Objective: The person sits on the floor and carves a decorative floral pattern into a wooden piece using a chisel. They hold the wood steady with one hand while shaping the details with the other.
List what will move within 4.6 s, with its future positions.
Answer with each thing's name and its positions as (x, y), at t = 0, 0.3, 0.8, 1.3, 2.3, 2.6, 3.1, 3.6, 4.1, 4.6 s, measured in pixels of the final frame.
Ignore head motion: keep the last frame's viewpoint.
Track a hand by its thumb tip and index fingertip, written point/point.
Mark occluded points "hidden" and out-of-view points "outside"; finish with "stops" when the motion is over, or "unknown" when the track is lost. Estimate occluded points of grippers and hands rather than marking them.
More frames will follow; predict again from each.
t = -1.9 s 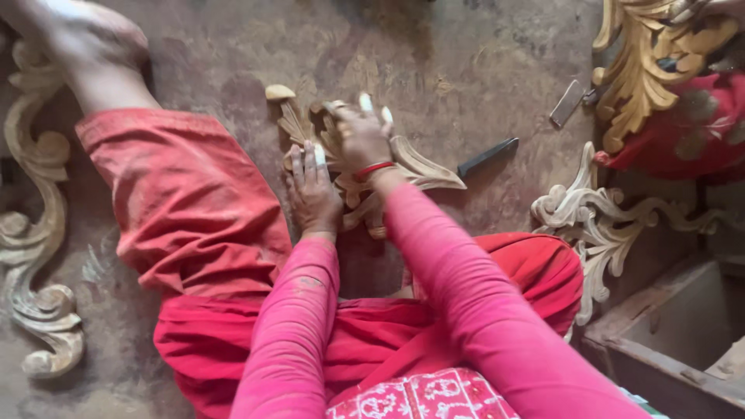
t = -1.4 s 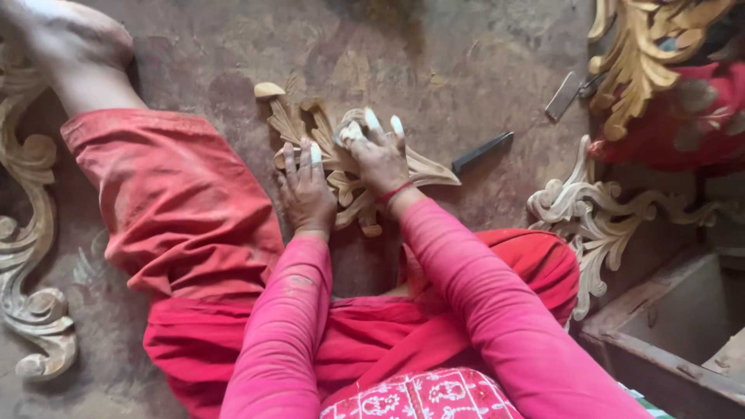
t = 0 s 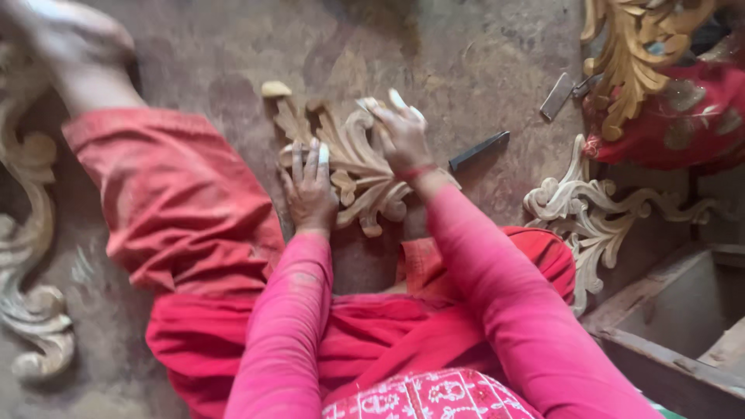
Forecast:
small gray sandpaper piece: (367, 107) (344, 161) (326, 117) (311, 95) hidden hidden (317, 98) (341, 133) (365, 166) (319, 122)
left hand: (324, 176)/(324, 145) (320, 172)/(305, 148) (324, 173)/(312, 145) (330, 173)/(315, 143) (336, 161)/(314, 136) (331, 162)/(313, 138) (328, 167)/(315, 139) (326, 170)/(315, 146) (327, 170)/(314, 141) (320, 161)/(304, 137)
right hand: (371, 123)/(362, 106) (345, 171)/(336, 148) (337, 140)/(328, 118) (327, 130)/(320, 103) (318, 111)/(304, 82) (317, 110)/(310, 83) (317, 110)/(308, 82) (332, 136)/(328, 108) (380, 190)/(367, 173) (336, 152)/(322, 128)

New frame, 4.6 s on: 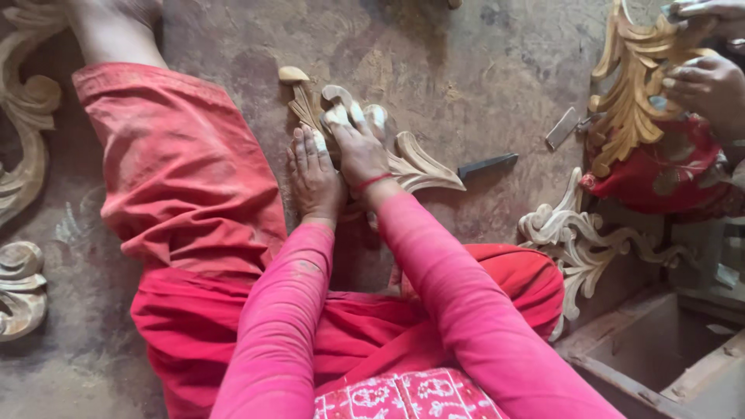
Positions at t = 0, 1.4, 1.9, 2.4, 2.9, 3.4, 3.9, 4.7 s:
carved wooden floral leaf ornament: (356, 151) (357, 158) (355, 149) (359, 154) (360, 157) (353, 159) (367, 165) (360, 164)
small gray sandpaper piece: (333, 119) hidden hidden (378, 169) (384, 122) (357, 104) (380, 100) (355, 105)
left hand: (327, 157)/(314, 132) (335, 161)/(323, 131) (344, 163)/(328, 135) (337, 166)/(330, 138) (336, 165)/(331, 133) (334, 163)/(330, 133) (341, 170)/(343, 140) (362, 173)/(325, 125)
right hand: (346, 150)/(334, 125) (361, 150)/(353, 123) (359, 159)/(357, 134) (378, 182)/(376, 161) (375, 129)/(394, 124) (352, 101)/(369, 98) (365, 106)/(376, 94) (350, 109)/(356, 103)

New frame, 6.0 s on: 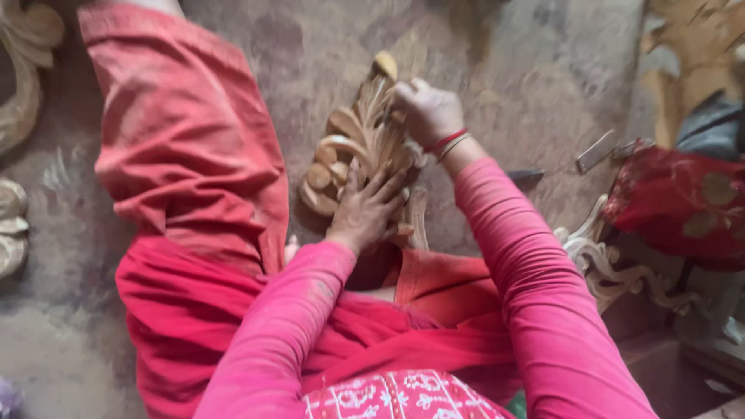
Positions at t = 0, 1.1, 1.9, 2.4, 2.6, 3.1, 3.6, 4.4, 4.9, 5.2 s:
carved wooden floral leaf ornament: (370, 145) (375, 154) (375, 141) (377, 126) (378, 126) (382, 133) (385, 136) (389, 131) (382, 134) (378, 128)
small gray sandpaper piece: (395, 98) (463, 186) (394, 187) (358, 154) (343, 144) (359, 151) (356, 202) (340, 157) (373, 187) (399, 165)
left hand: (404, 229)/(404, 190) (415, 262)/(407, 239) (390, 237)/(401, 220) (385, 280)/(394, 254) (390, 276)/(408, 234) (389, 276)/(412, 238) (336, 141)/(325, 101) (326, 136)/(331, 110) (324, 140)/(316, 111) (391, 254)/(390, 236)
right hand: (391, 115)/(398, 104) (458, 193)/(469, 178) (391, 204)/(395, 181) (350, 185)/(342, 161) (343, 176)/(332, 151) (364, 182)/(356, 166) (362, 218)/(360, 198) (342, 180)/(340, 156) (372, 195)/(370, 185) (398, 169)/(394, 160)

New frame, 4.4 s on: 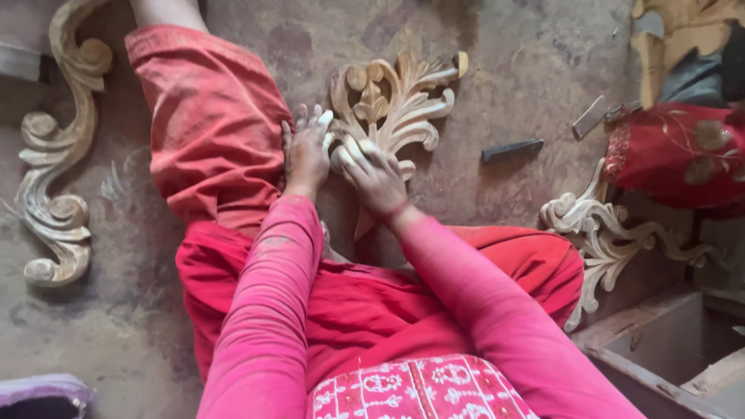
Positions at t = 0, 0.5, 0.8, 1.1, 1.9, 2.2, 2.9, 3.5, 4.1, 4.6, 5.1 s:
carved wooden floral leaf ornament: (387, 126) (380, 128) (376, 122) (377, 116) (373, 118) (371, 118) (392, 135) (397, 131) (398, 126) stops
small gray sandpaper piece: (343, 151) (376, 178) (399, 156) (365, 166) (335, 121) (332, 117) (388, 153) (364, 130) (350, 115) (356, 114) (361, 118)
left hand: (329, 136)/(331, 112) (327, 139)/(318, 113) (400, 239)/(397, 223) (400, 229)/(404, 204) (397, 248)/(408, 215) (397, 251)/(410, 215) (401, 237)/(413, 211) (397, 254)/(414, 206) (399, 251)/(409, 207) (406, 222)/(405, 192) (403, 215)/(399, 196)
right hand: (347, 173)/(343, 151) (376, 185)/(373, 176) (398, 159)/(394, 151) (369, 189)/(363, 174) (336, 152)/(321, 131) (333, 152)/(320, 129) (386, 176)/(385, 162) (356, 151)/(341, 131) (353, 155)/(342, 125) (348, 145)/(338, 120) (346, 139)/(334, 113)

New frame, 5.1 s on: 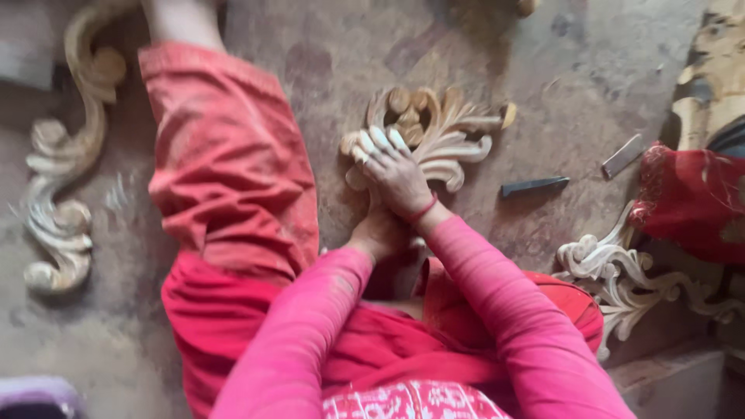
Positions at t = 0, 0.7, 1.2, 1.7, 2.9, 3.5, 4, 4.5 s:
carved wooden floral leaf ornament: (419, 145) (414, 145) (412, 147) (410, 140) (411, 138) (401, 136) (400, 137) (398, 131)
small gray sandpaper piece: (372, 142) (353, 148) (350, 131) (367, 136) (348, 142) (381, 147) (386, 154) (374, 159)
left hand: (414, 237)/(413, 217) (410, 226)/(411, 211) (411, 226)/(412, 216) (416, 223)/(421, 215) (415, 223)/(418, 201) (421, 230)/(421, 198) (422, 212)/(423, 190) (417, 224)/(423, 205)
right hand: (357, 162)/(345, 137) (348, 168)/(335, 147) (353, 166)/(340, 144) (374, 161)/(363, 143) (344, 169)/(336, 151) (362, 175)/(359, 151) (377, 177)/(387, 152) (371, 167)/(386, 148)

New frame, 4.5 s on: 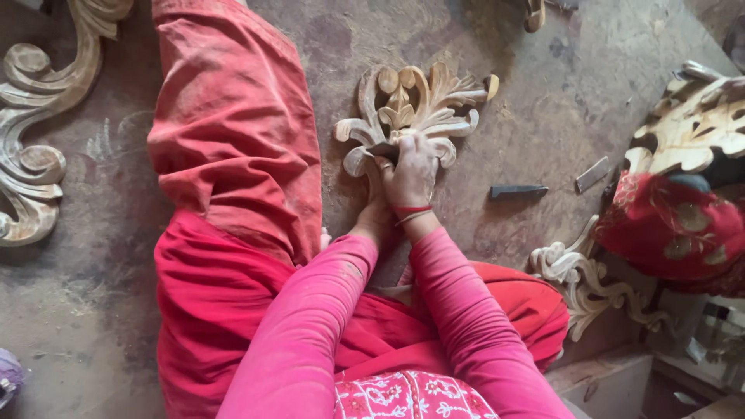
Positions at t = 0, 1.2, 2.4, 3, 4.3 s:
carved wooden floral leaf ornament: (405, 126) (404, 122) (412, 137) (423, 137) (439, 120)
small gray sandpaper piece: (385, 149) (367, 104) (428, 172) (414, 180) (391, 92)
left hand: (409, 220)/(416, 202) (417, 220)/(420, 207) (426, 219)/(430, 207) (391, 178)/(383, 156) (387, 169)/(363, 106)
right hand: (381, 156)/(400, 140) (360, 113)/(380, 109) (424, 172)/(447, 152) (405, 205)/(422, 176) (388, 119)/(389, 105)

